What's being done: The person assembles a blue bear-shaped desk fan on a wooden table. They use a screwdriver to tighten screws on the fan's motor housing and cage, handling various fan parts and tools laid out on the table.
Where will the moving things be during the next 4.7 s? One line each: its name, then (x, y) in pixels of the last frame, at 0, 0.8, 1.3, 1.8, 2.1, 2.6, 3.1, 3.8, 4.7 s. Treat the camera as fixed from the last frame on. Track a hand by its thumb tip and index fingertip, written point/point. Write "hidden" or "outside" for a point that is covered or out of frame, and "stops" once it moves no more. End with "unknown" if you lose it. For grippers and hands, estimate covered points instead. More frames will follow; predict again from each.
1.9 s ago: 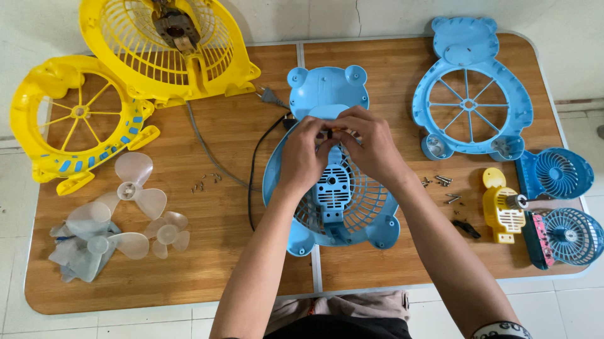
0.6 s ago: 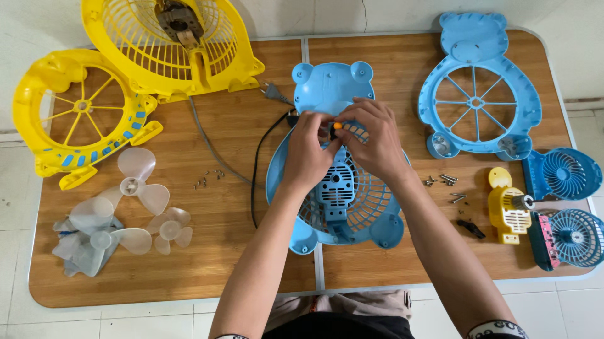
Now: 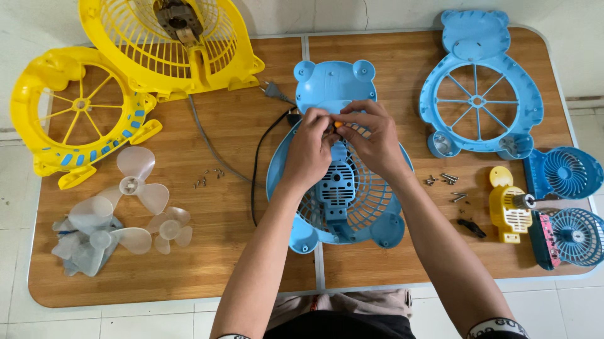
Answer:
right hand: (339, 131)/(335, 115) (338, 134)/(332, 118) (329, 136)/(350, 128) (340, 134)/(337, 120) (330, 136)/(349, 127) (337, 135)/(333, 120) (332, 137)/(346, 127) (337, 135)/(336, 121) (326, 136)/(348, 123)

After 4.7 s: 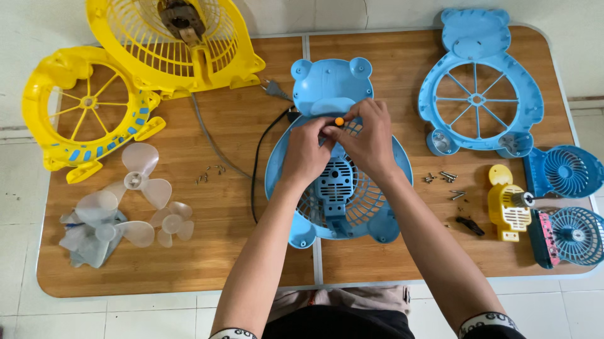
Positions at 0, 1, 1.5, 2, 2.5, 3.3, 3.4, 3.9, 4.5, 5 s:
black and orange screwdriver: (337, 125) (158, 185) (177, 188) (199, 181) (206, 179) (200, 181) (200, 180) (202, 178) (201, 178) (195, 181)
left hand: (337, 133)/(337, 119) (182, 182)/(180, 183) (184, 190)/(179, 193) (190, 191)/(191, 186) (196, 182)/(200, 179) (195, 190)/(192, 179) (194, 187)/(193, 176) (198, 184)/(199, 179) (196, 182)/(198, 178) (192, 183)/(194, 177)
right hand: (328, 133)/(350, 120) (208, 179)/(212, 171) (219, 180)/(217, 174) (216, 177)/(207, 171) (220, 176)/(204, 168) (228, 167)/(218, 159) (232, 169)/(223, 163) (227, 175)/(231, 167) (227, 171)/(231, 169) (223, 180)/(222, 177)

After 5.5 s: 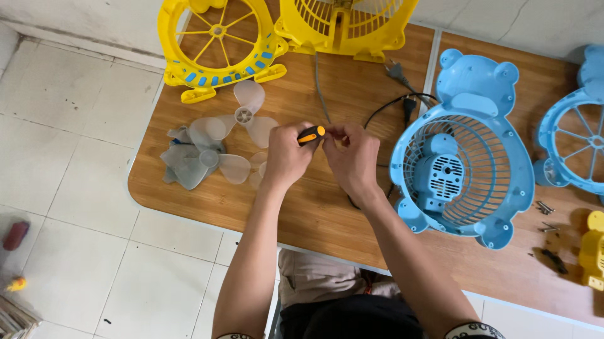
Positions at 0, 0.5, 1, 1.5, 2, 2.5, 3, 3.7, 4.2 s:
black and orange screwdriver: (309, 136) (414, 150) (456, 154) (448, 154) (451, 157) (452, 154) (461, 155) (455, 186) (449, 193)
small metal screw: (327, 135) (435, 149) (470, 201) hidden hidden hidden hidden hidden hidden
left hand: (320, 135)/(319, 134) (431, 156)/(433, 151) (475, 158)/(475, 157) (468, 159)/(469, 160) (470, 162)/(471, 161) (475, 160)/(473, 158) (463, 164)/(467, 163) (458, 198)/(467, 183) (447, 199)/(460, 189)
right hand: (327, 137)/(330, 129) (439, 153)/(439, 148) (455, 202)/(456, 196) (440, 208)/(438, 203) (443, 209)/(439, 206) (441, 206)/(440, 203) (450, 204)/(454, 196) (445, 210)/(461, 182) (446, 208)/(460, 181)

